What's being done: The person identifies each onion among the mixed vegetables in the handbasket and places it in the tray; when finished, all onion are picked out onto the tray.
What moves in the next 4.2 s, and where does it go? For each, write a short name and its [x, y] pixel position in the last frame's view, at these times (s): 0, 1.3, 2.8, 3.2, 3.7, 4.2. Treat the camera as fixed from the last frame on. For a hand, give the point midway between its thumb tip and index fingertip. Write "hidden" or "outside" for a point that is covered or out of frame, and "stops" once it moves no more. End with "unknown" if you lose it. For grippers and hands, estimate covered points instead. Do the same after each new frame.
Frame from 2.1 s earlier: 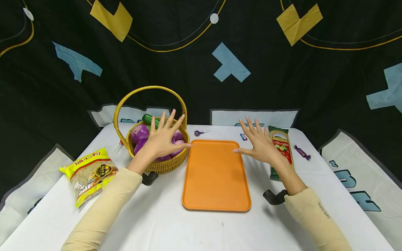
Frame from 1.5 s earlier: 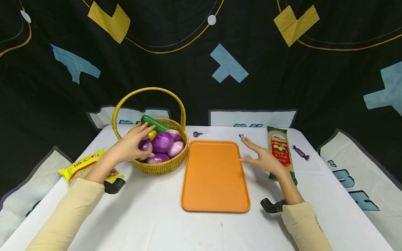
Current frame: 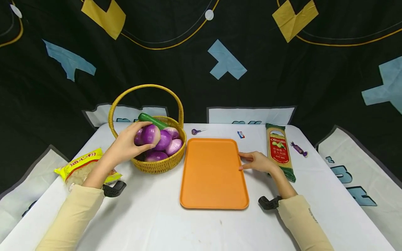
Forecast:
purple onion: [150, 135] [228, 144] stops
purple onion: [163, 140] [163, 140] [161, 140] [171, 134] [205, 137] [208, 145]
left hand: [150, 134] [226, 143] [160, 139] [170, 134] [204, 137] [206, 144]

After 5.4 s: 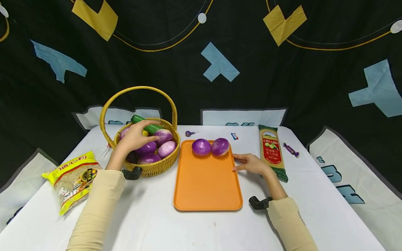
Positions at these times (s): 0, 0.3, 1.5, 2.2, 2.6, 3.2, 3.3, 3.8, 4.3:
purple onion: [126, 133] [132, 137] [149, 129] [192, 148] [194, 158] stops
left hand: [155, 131] [141, 129] [150, 127] [193, 147] [194, 156] [191, 150] [186, 146] [157, 136] [151, 150]

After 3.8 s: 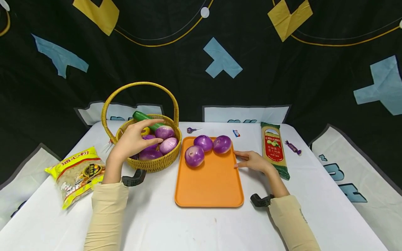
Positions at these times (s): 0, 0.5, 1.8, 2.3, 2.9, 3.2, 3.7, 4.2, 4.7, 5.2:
purple onion: [150, 155] [150, 155] [172, 137] [213, 154] [215, 159] stops
left hand: [159, 132] [153, 147] [173, 136] [213, 155] [214, 157] [206, 151] [174, 133] [161, 127] [159, 127] [163, 132]

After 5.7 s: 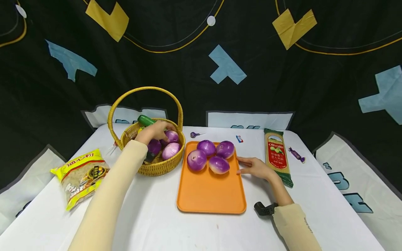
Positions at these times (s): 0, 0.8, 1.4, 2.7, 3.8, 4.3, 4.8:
purple onion: [170, 137] [179, 132] [195, 178] stops
pale purple onion: [171, 151] [171, 151] [171, 151] [172, 149] [177, 134] [206, 152] [219, 176]
left hand: [168, 136] [175, 129] [194, 172] [170, 146] [178, 132] [203, 150] [218, 176]

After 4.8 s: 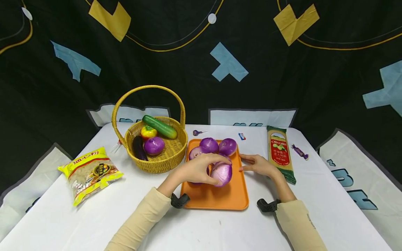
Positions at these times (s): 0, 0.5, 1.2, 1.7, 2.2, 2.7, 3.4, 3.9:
purple onion: [154, 146] [154, 146] [154, 146] [154, 146] [155, 146] [154, 144] [168, 133] [195, 161]
left hand: [220, 173] [221, 179] [192, 143] [161, 133] [157, 138] [156, 143] [166, 132] [191, 160]

